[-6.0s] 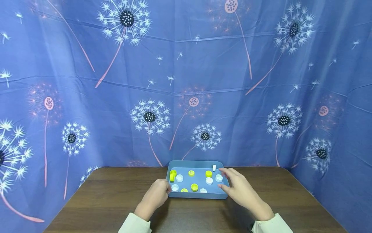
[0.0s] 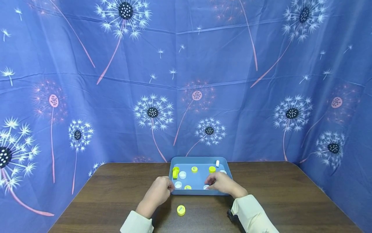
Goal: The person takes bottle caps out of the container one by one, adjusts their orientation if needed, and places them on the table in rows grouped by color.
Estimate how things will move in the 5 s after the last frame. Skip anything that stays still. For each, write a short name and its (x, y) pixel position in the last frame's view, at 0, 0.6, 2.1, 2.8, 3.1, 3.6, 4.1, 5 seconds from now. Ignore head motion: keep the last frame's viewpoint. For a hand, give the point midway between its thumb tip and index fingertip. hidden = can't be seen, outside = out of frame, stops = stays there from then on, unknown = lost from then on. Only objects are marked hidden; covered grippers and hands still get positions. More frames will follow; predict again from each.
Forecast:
white bottle cap: (206, 187) (209, 185) (208, 175) (192, 193) (184, 215) (181, 226) stops
right hand: (209, 189) (210, 189) (209, 178) (193, 197) (186, 220) (185, 231) stops

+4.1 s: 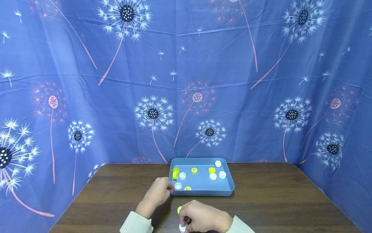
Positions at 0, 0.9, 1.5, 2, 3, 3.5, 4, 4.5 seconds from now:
white bottle cap with green logo: (213, 177) (213, 177) (213, 177) (213, 177) (213, 177) (213, 177) (210, 174) (201, 185)
right hand: (187, 232) (187, 231) (184, 227) (192, 192) (215, 179) (214, 180) (212, 177) (202, 187)

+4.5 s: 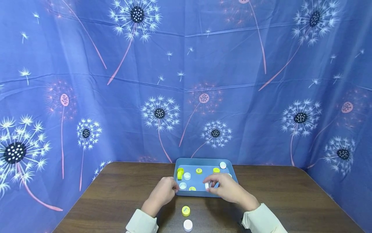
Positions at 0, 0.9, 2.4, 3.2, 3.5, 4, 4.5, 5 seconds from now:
white bottle cap with green logo: (207, 186) (200, 224) stops
right hand: (208, 189) (204, 229) (207, 229) (214, 180) (225, 175) (230, 178) (230, 180) (227, 176)

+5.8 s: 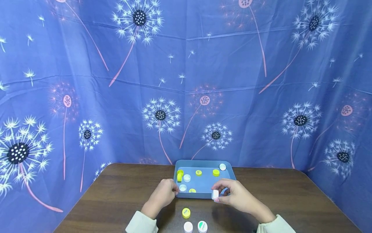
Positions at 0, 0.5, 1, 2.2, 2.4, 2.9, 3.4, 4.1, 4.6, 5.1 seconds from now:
white bottle cap: (215, 194) (215, 219) (215, 226) stops
right hand: (218, 197) (220, 224) (221, 232) (221, 232) (222, 227) (216, 212) (214, 172) (219, 174) (218, 177) (220, 179)

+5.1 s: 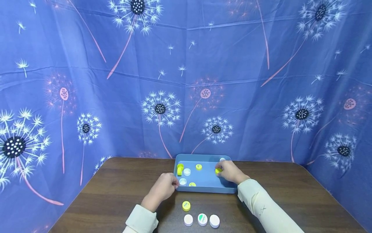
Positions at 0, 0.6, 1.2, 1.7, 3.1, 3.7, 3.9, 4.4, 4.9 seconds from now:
plain yellow bottle cap: (218, 171) (217, 169) (212, 165) (203, 185) (200, 207) stops
right hand: (220, 173) (219, 171) (214, 168) (204, 188) (202, 212) (201, 211) (203, 207) (209, 170) (221, 164)

